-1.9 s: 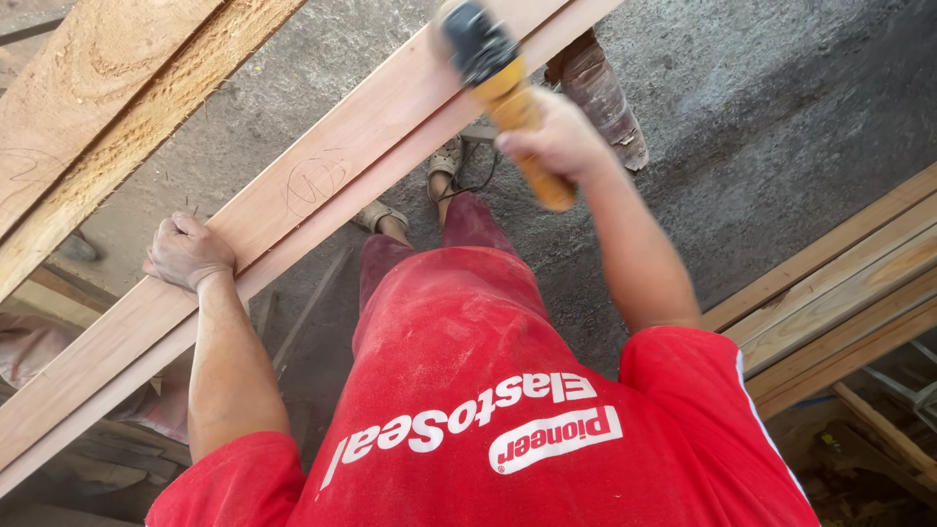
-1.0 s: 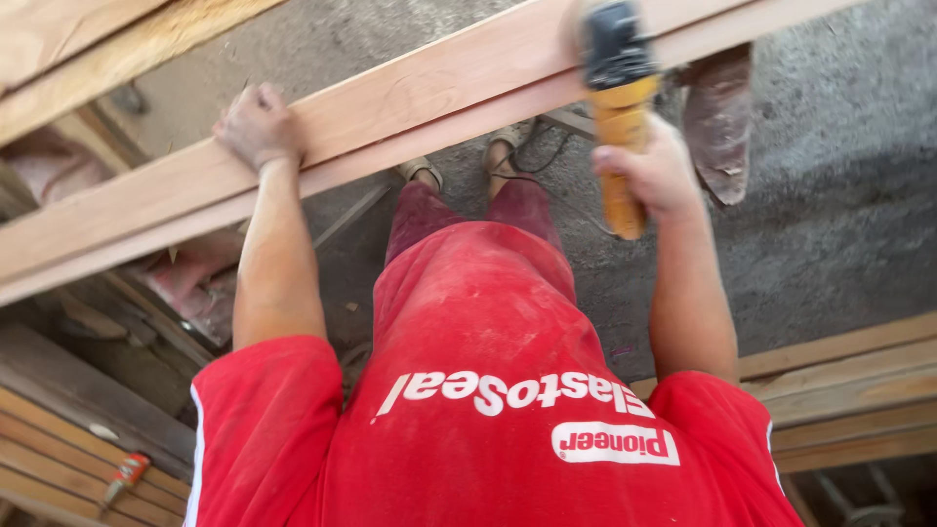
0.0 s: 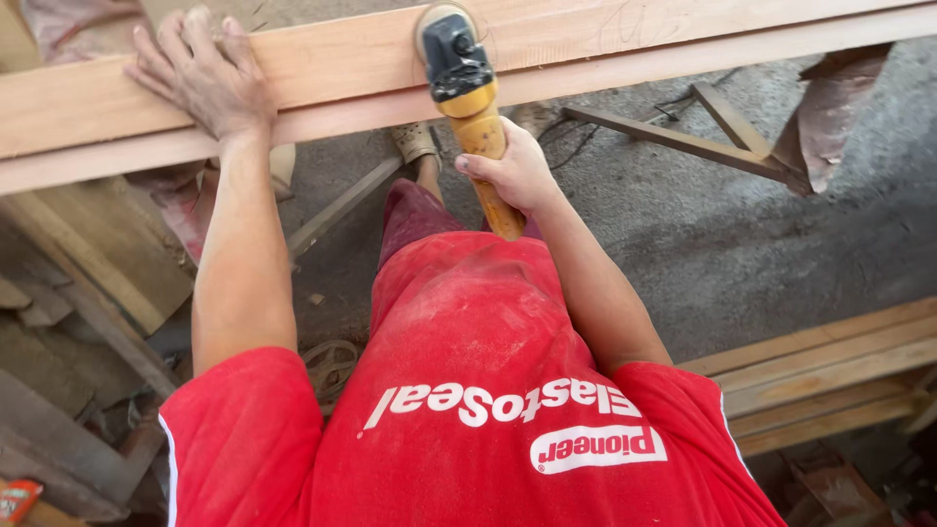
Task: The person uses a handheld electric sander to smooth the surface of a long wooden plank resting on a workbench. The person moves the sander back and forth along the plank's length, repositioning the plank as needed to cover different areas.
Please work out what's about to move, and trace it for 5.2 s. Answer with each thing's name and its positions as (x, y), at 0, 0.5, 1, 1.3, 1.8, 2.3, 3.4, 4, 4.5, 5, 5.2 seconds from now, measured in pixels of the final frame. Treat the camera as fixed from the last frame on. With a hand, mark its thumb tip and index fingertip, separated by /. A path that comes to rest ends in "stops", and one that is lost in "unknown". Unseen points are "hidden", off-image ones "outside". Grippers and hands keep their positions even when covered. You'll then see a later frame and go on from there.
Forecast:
yellow and black electric sander: (473, 117) (624, 82) (587, 84) (704, 69) (534, 124) (735, 107) (577, 106) (744, 98) (582, 86) (745, 73) (720, 80)
left hand: (228, 26)/(204, 22) (235, 29)/(229, 48) (222, 28)/(217, 41) (225, 22)/(218, 37) (225, 15)/(219, 31) (224, 8)/(214, 23) (228, 17)/(223, 34) (214, 4)/outside (396, 41)/outside (396, 71)/outside (394, 78)/outside
right hand: (465, 159)/(475, 136) (593, 115)/(591, 108) (567, 118)/(569, 104) (678, 90)/(675, 87) (524, 160)/(533, 137) (709, 124)/(702, 121) (560, 141)/(563, 121) (709, 122)/(705, 115) (568, 121)/(575, 101) (719, 104)/(717, 92) (687, 112)/(689, 95)

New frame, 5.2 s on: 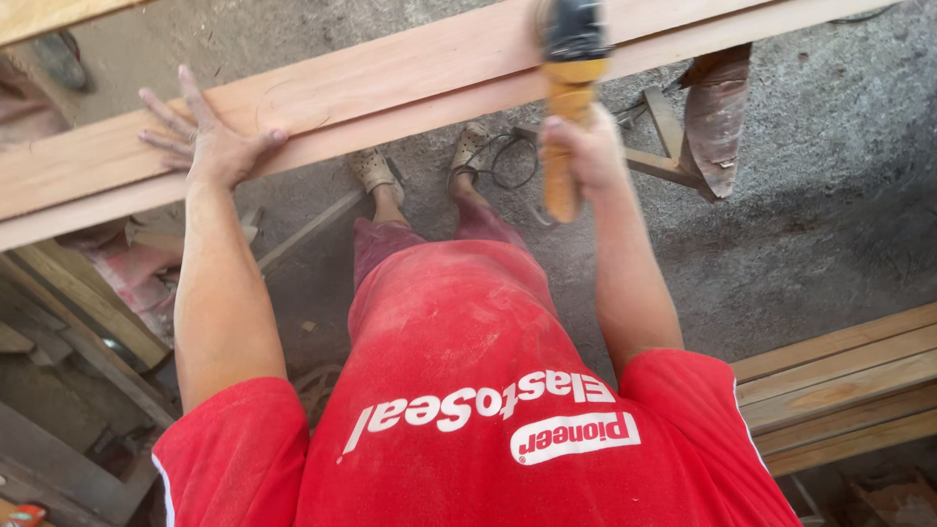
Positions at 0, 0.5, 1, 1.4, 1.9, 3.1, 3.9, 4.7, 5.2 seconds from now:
yellow and black electric sander: (571, 91) (636, 64) (580, 95) (786, 13) (524, 78) (383, 172) (386, 177) (435, 147) (407, 151)
left hand: (288, 138)/(176, 71) (283, 132)/(174, 72) (261, 124)/(173, 88) (269, 112)/(196, 90) (260, 121)/(244, 111) (86, 237)/(93, 229) (126, 247)/(47, 273) (155, 145)/(132, 139) (150, 134)/(109, 129)
right hand: (544, 128)/(549, 109) (615, 99)/(616, 82) (574, 127)/(577, 107) (749, 42)/(742, 35) (523, 130)/(522, 108) (384, 216)/(387, 191) (389, 225)/(392, 198) (419, 181)/(430, 166) (395, 187)/(403, 167)

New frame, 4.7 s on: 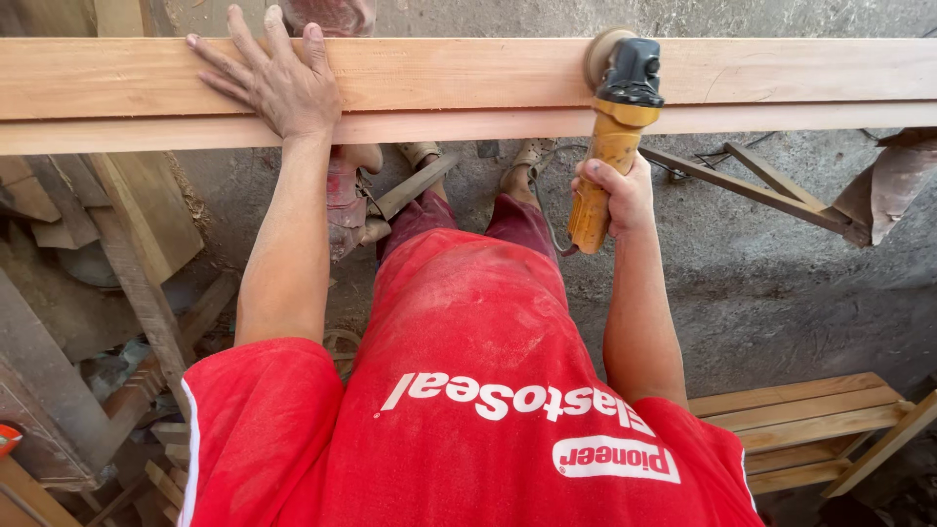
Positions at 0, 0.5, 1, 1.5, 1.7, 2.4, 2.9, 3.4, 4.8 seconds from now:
yellow and black electric sander: (618, 135) (578, 129) (738, 121) (691, 120) (772, 120) (657, 151) (659, 142) (510, 136) (756, 137)
left hand: (309, 20)/(271, 1) (305, 5)/outside (292, 7)/outside (286, 18)/outside (286, 17)/outside (283, 16)/outside (307, 13)/(261, 13) (329, 5)/outside (459, 45)/outside
right hand: (590, 163)/(594, 151) (556, 160)/(561, 143) (705, 142)/(705, 134) (668, 154)/(669, 136) (746, 142)/(743, 130) (635, 182)/(636, 160) (636, 167)/(635, 152) (496, 178)/(504, 152) (731, 159)/(726, 145)

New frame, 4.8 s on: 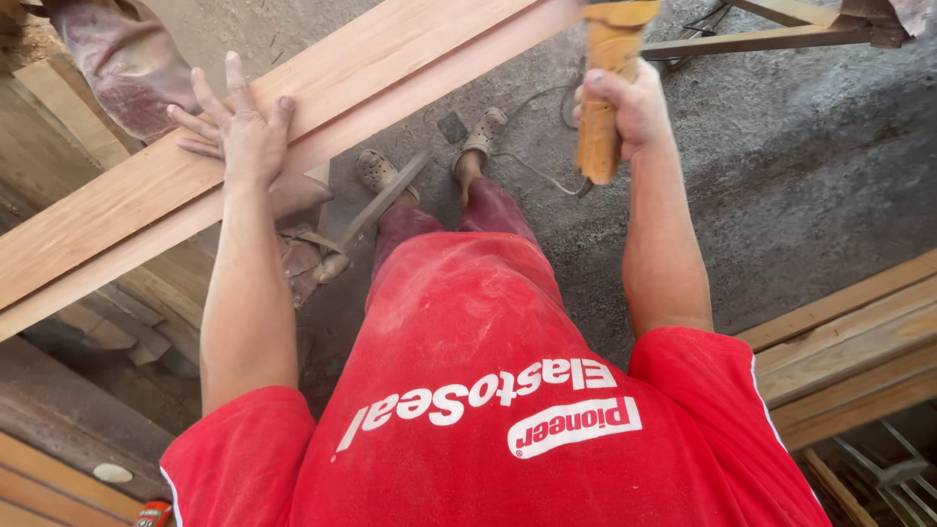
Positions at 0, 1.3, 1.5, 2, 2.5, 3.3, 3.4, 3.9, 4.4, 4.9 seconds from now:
yellow and black electric sander: (613, 41) (537, 84) (552, 65) (350, 160) (432, 92) (486, 76) (446, 111) (478, 114) (448, 119) (597, 53)
left hand: (293, 103)/(236, 60) (276, 97)/(246, 71) (281, 110)/(236, 79) (193, 182)/(133, 168) (202, 197)/(132, 176) (305, 194)/(224, 145) (305, 196)/(226, 142) (293, 183)/(223, 138) (316, 161)/(270, 114) (369, 98)/(318, 42)
right hand: (594, 79)/(592, 64) (527, 127)/(529, 107) (543, 103)/(542, 87) (352, 198)/(359, 171) (422, 127)/(431, 115) (471, 114)/(478, 104) (436, 148)/(439, 126) (462, 146)/(468, 128) (440, 155)/(446, 132) (577, 91)/(578, 79)

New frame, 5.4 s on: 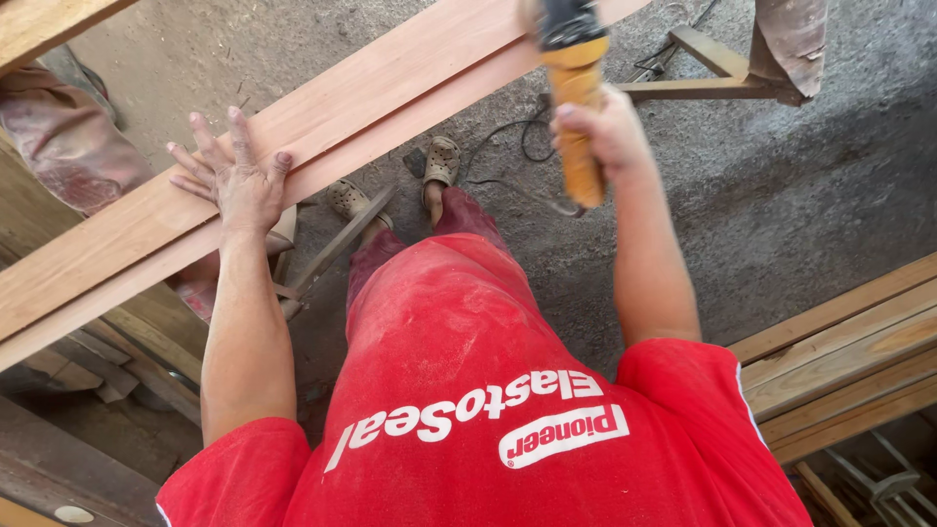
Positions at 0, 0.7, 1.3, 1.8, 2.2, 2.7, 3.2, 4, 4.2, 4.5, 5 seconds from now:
yellow and black electric sander: (575, 76) (461, 78) (215, 235) (240, 231) (201, 252) (296, 201) (222, 227) (250, 239) (277, 212) (302, 205) (252, 232)
left hand: (299, 155)/(245, 112) (367, 182)/(321, 150) (222, 258)/(265, 228) (237, 250)/(296, 236) (196, 276)/(256, 245) (300, 219)/(347, 218) (220, 244)/(282, 229) (244, 260)/(298, 238) (279, 227)/(336, 217) (306, 223)/(356, 222) (255, 247)/(312, 235)
right hand: (563, 115)/(563, 96) (465, 118)/(468, 104) (227, 277)/(224, 249) (244, 272)/(243, 243) (225, 286)/(219, 256) (305, 245)/(296, 215) (241, 267)/(236, 238) (270, 273)/(267, 244) (289, 253)/(282, 225) (309, 250)/(300, 221) (261, 272)/(260, 241)

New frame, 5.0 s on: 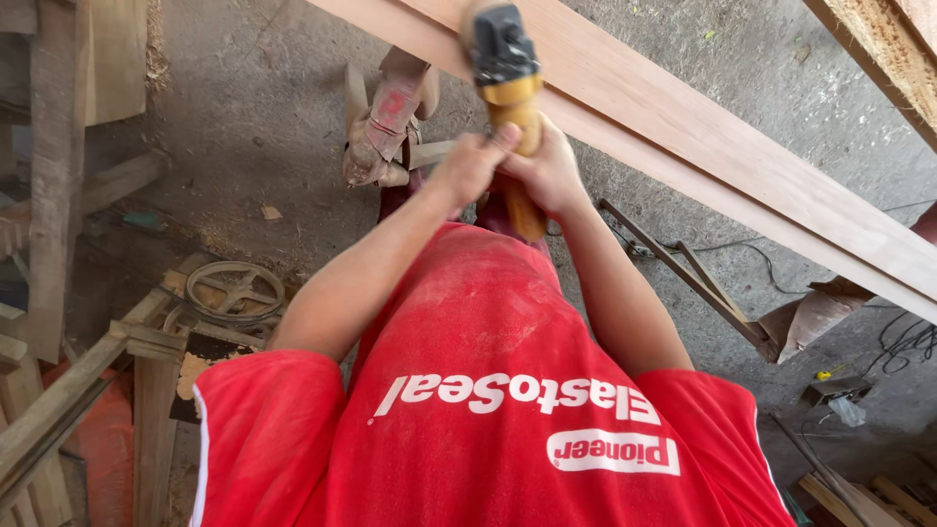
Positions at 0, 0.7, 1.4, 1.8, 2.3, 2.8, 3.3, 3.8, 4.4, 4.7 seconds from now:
yellow and black electric sander: (511, 110) (471, 80) (451, 84) (455, 62) (497, 124) (606, 193) (556, 139) (678, 199) (619, 186) (721, 234)
left hand: (509, 127)/(518, 156) (470, 105)/(475, 141) (456, 104)/(458, 131) (452, 81)/(474, 114) (498, 145)/(492, 156) (611, 208)/(585, 222) (552, 160)/(530, 184) (515, 28)/outside (500, 18)/outside (492, 47)/outside
right hand: (497, 152)/(504, 122) (459, 131)/(463, 108) (438, 131)/(442, 101) (442, 113)/(449, 82) (480, 166)/(485, 132) (586, 221)/(591, 195) (539, 181)/(550, 152) (656, 221)/(656, 207) (602, 215)/(609, 196) (698, 249)/(693, 237)

